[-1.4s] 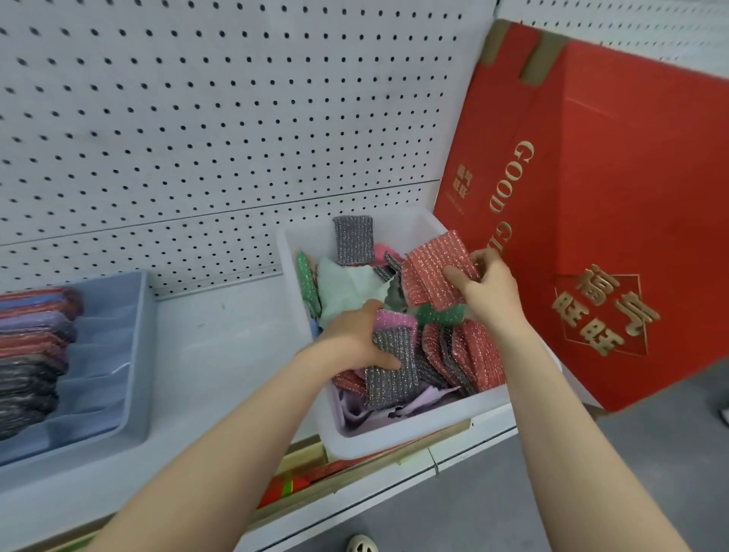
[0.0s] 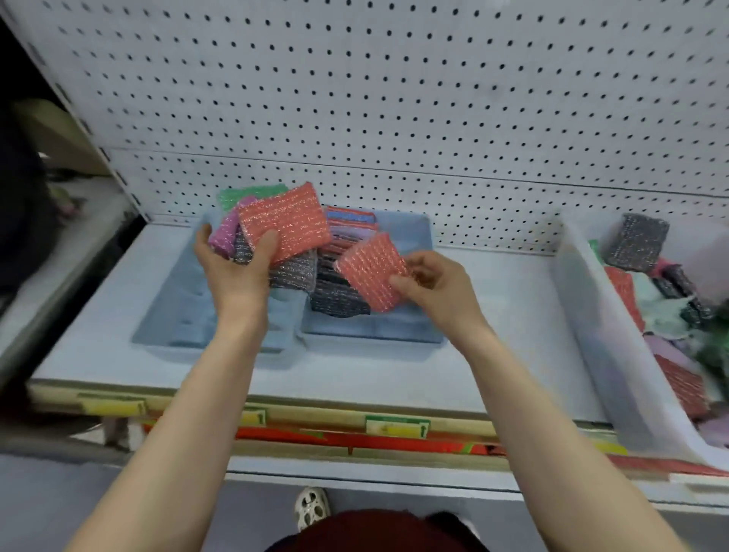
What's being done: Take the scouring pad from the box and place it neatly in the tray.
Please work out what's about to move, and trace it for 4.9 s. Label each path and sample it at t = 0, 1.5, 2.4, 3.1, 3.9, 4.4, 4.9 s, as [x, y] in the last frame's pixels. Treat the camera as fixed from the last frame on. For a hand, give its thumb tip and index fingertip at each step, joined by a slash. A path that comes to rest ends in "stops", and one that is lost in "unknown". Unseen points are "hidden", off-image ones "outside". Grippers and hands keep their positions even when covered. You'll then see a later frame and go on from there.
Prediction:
pink scouring pad: [228, 230] [206, 236] [221, 234] [219, 247] [280, 233] [377, 210] [389, 222]
green scouring pad: [251, 196] [223, 216] [323, 276] [325, 317] [332, 338] stops
gray scouring pad: [285, 267] [238, 277] [246, 280] [245, 291] [308, 277] [368, 260] [423, 221]
red scouring pad: [371, 271] [323, 304] [337, 314] stops
red scouring pad: [287, 221] [326, 316] [336, 327] stops
left hand: [278, 228]/[214, 221] [205, 253]/[195, 249] [213, 252]/[205, 246] [212, 266]/[203, 261] [279, 253]/[263, 244] [333, 234]/[328, 211] [389, 214]/[379, 207]
right hand: [392, 281]/[395, 270] [338, 309]/[334, 292] [323, 281]/[324, 257] [327, 312]/[327, 303] [317, 266]/[327, 254] [379, 257]/[380, 247] [438, 217]/[438, 209]

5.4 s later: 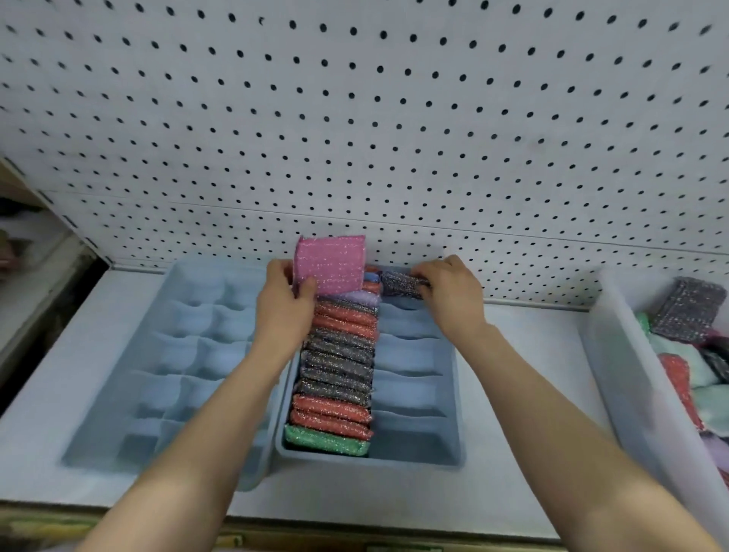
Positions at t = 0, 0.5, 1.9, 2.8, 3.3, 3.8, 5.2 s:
pink scouring pad: [330, 264] [369, 282] [385, 296] [394, 283] stops
gray scouring pad: [401, 283] [413, 295] [413, 295] hidden hidden hidden hidden
red scouring pad: [679, 385] [679, 385] [679, 385] [679, 385] [679, 385] [688, 401] [417, 324]
red scouring pad: hidden hidden hidden hidden outside outside [350, 327]
gray scouring pad: hidden hidden hidden hidden outside [698, 400] [318, 353]
red scouring pad: hidden hidden hidden hidden outside [720, 361] [320, 315]
gray scouring pad: hidden hidden hidden outside outside [699, 319] [278, 286]
left hand: [309, 276]/[297, 265] [346, 293]/[338, 276] [356, 333]/[351, 300] outside outside [716, 347]/[671, 327] [286, 307]/[290, 301]
right hand: [425, 289]/[417, 278] [410, 262]/[396, 261] [407, 314]/[397, 302] outside outside outside/[710, 363] [444, 322]/[423, 296]

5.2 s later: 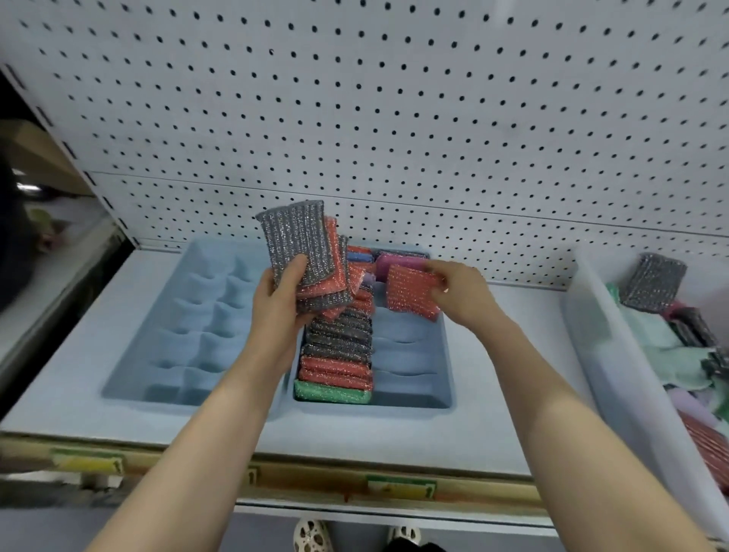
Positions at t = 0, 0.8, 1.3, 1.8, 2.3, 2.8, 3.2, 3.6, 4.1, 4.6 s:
red scouring pad: [413, 290] [388, 274] hidden hidden hidden hidden hidden hidden hidden hidden
red scouring pad: [355, 279] [355, 283] [373, 277] [403, 265] [390, 278] hidden hidden hidden hidden hidden
gray scouring pad: [328, 300] [332, 300] [350, 301] [320, 295] [345, 295] [365, 314] [349, 315] [335, 316] [367, 299] [390, 290]
red scouring pad: [330, 267] [333, 274] [352, 271] [318, 268] [335, 268] [368, 285] [328, 278] [327, 285] [355, 281] [342, 280]
gray scouring pad: [296, 241] [305, 241] [327, 237] [287, 239] [302, 245] [347, 255] [296, 257] [292, 266] [325, 263] [310, 266]
left hand: [303, 258]/[305, 257] [309, 261]/[303, 259] [329, 258]/[334, 257] [295, 258]/[290, 256] [311, 266]/[295, 257] [350, 274]/[349, 268] [306, 271]/[292, 263] [300, 280]/[289, 274] [330, 276]/[323, 265] [310, 279]/[306, 268]
right hand: [437, 285]/[418, 264] [418, 281]/[407, 277] [366, 265]/[357, 271] [426, 262]/[415, 255] [407, 277]/[397, 263] [374, 271]/[374, 259] [421, 266]/[410, 258] [415, 296]/[401, 281] [370, 279]/[361, 282] [412, 282]/[394, 273]

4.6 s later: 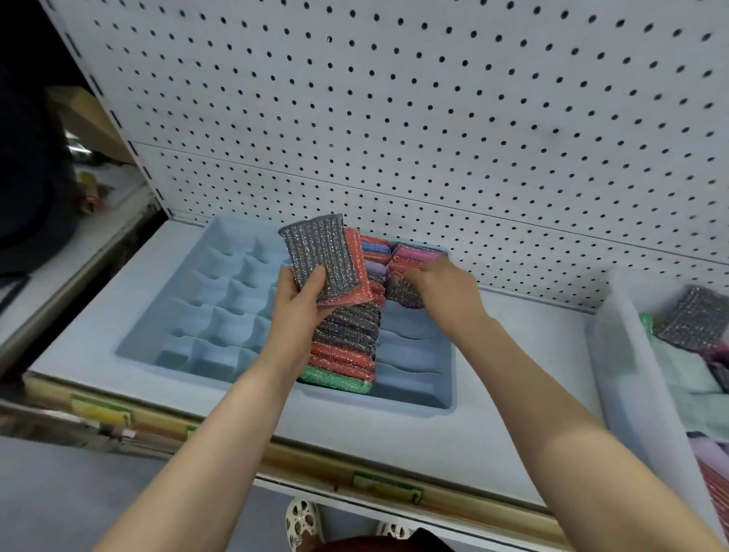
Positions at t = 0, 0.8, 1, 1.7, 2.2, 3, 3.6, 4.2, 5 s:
red scouring pad: [355, 273] [411, 272] [415, 286] [406, 291] [401, 293] stops
gray scouring pad: [319, 256] [331, 262] [325, 263] [367, 281] [398, 318] [397, 316] [410, 319] stops
red striped scouring pad: [716, 489] [716, 489] [716, 489] [716, 489] [716, 489] [716, 489] [716, 489] outside outside
green scouring pad: hidden hidden hidden hidden hidden outside outside outside [669, 355]
left hand: [321, 269]/[319, 257] [328, 276]/[322, 268] [320, 278]/[316, 271] [356, 296]/[355, 279] [359, 328]/[359, 298] [356, 325]/[356, 303] [626, 395]/[638, 372] outside outside/[714, 328]
right hand: [427, 285]/[410, 272] [410, 277]/[418, 256] [429, 300]/[426, 280] [382, 285]/[384, 269] [431, 340]/[416, 327] [425, 338]/[413, 300] outside outside outside

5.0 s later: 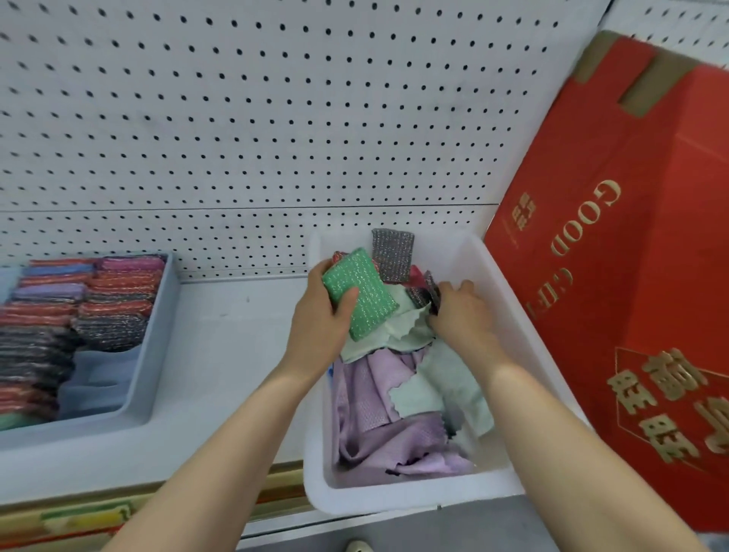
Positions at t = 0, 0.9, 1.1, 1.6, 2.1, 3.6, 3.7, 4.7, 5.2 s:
red striped scouring pad: [338, 259] [317, 240] [298, 233] [289, 231] [237, 226] [215, 271] [158, 280] outside outside
green scouring pad: [360, 291] [330, 255] [311, 253] [301, 249] [255, 245] [355, 256] [309, 253] [107, 339] [47, 337]
gray scouring pad: [431, 293] [360, 281] [342, 277] [335, 272] [291, 264] [249, 316] [217, 326] outside outside
gray scouring pad: hidden hidden [429, 296] [423, 258] [394, 229] [240, 300] [216, 307] [21, 334] outside
gray scouring pad: [392, 255] [392, 255] [392, 255] [389, 258] [357, 238] hidden hidden [389, 282] [389, 282]
left hand: [353, 286]/[334, 258] [349, 265]/[318, 241] [333, 263]/[300, 239] [323, 263]/[300, 246] [278, 255]/[257, 240] [238, 303]/[224, 287] [201, 313]/[189, 295] outside outside
right hand: [432, 317]/[443, 293] [384, 261]/[382, 256] [416, 281]/[436, 267] [431, 237]/[437, 231] [397, 214]/[403, 206] [357, 245]/[360, 229] [314, 241]/[317, 236] [134, 347]/[120, 335] [74, 310]/[68, 293]

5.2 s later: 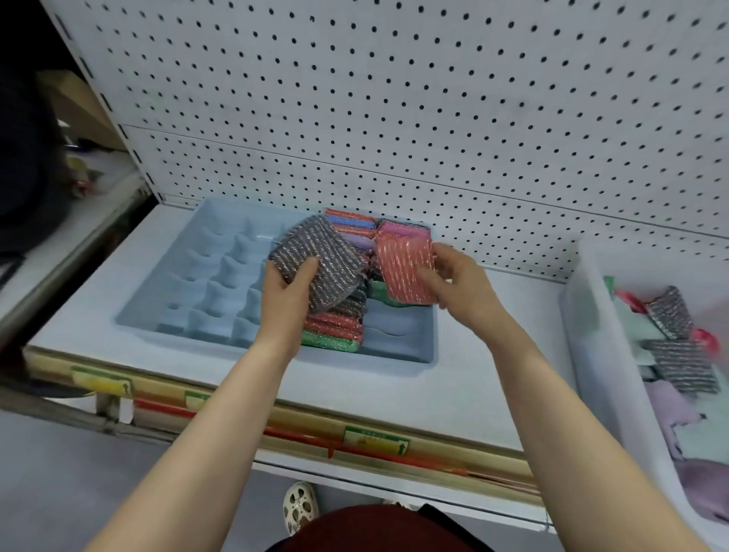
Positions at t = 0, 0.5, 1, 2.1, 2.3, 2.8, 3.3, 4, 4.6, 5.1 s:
red striped scouring pad: [406, 269] [384, 306] [390, 298] stops
gray scouring pad: [330, 264] [346, 275] [386, 277] [384, 303] stops
gray scouring pad: [312, 261] [327, 276] [325, 272] [395, 310] [389, 320] [381, 321] [393, 323] [411, 325] stops
gray scouring pad: [671, 312] [671, 312] [671, 312] [671, 312] [671, 312] [671, 312] [671, 312] [690, 302] [687, 261] [586, 288]
gray scouring pad: [682, 364] [682, 364] [682, 364] [682, 364] [682, 364] [682, 364] [692, 348] [705, 326] outside [658, 288]
green scouring pad: [609, 286] [609, 286] [609, 286] [609, 286] [609, 286] [609, 286] [609, 286] [643, 296] [621, 289] [596, 306]
left hand: [315, 258]/[298, 247] [322, 272]/[306, 257] [316, 262]/[313, 251] [346, 314]/[348, 289] [345, 319]/[348, 299] [344, 322]/[347, 305] [462, 307]/[472, 293] [647, 296]/[631, 284] [599, 276]/[616, 272] [605, 289]/[603, 266]
right hand: [419, 269]/[413, 253] [410, 318]/[395, 299] [407, 281]/[408, 267] [420, 313]/[415, 301] [428, 329]/[412, 316] [401, 341]/[395, 325] [695, 333]/[680, 305] [712, 313]/[715, 319] outside [659, 274]/[648, 279]

